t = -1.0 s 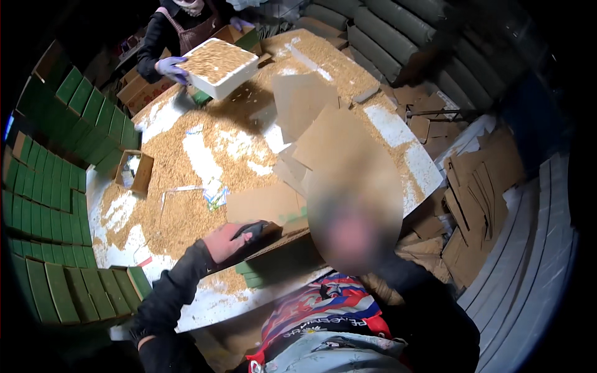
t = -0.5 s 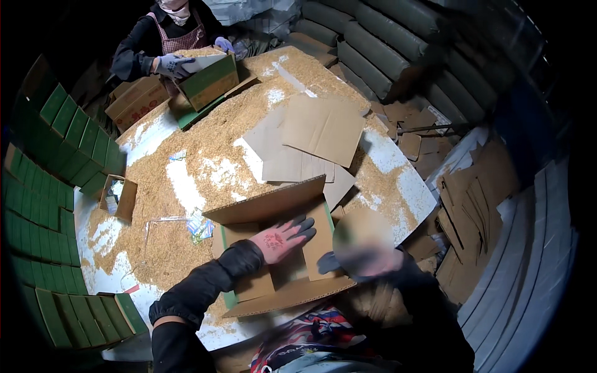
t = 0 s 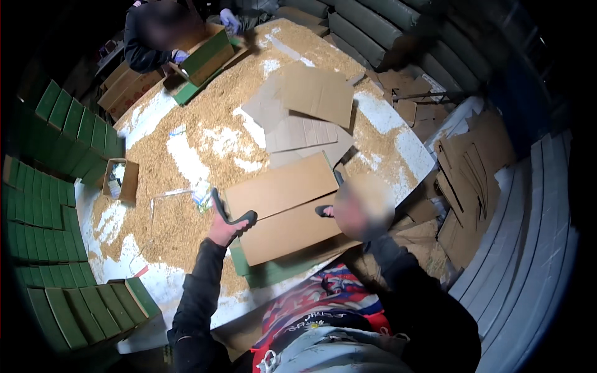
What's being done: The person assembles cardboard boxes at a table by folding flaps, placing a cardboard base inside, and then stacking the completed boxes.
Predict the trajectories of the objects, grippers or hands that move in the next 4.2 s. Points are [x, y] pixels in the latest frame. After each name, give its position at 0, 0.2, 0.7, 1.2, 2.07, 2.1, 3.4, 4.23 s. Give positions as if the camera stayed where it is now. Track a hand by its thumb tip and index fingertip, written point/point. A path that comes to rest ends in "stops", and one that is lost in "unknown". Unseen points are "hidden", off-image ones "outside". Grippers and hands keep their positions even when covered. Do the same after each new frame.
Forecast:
green and brown cardboard box: [283, 214] [288, 209] [276, 220] [270, 224] [302, 250] stops
brown cardboard sheet: [317, 93] [317, 93] [303, 108] [302, 132] hidden hidden hidden hidden
grey-brown cardboard sheet: [300, 133] [300, 133] [300, 133] [300, 133] [300, 133] [300, 133] [254, 129] [312, 85]
left hand: [246, 220]/[224, 192] [252, 259]/[237, 238] [220, 242]/[202, 226] [223, 256]/[200, 247] [239, 200]/[229, 191] [237, 203]/[231, 193] [119, 167]/[104, 168] [269, 191]/[258, 163]
right hand: [324, 210]/[339, 173] [364, 155]/[345, 162] [338, 112]/[342, 109] [341, 79]/[356, 91] [309, 161]/[297, 153] [311, 175]/[299, 166] [262, 128]/[257, 128] [353, 104]/[355, 79]

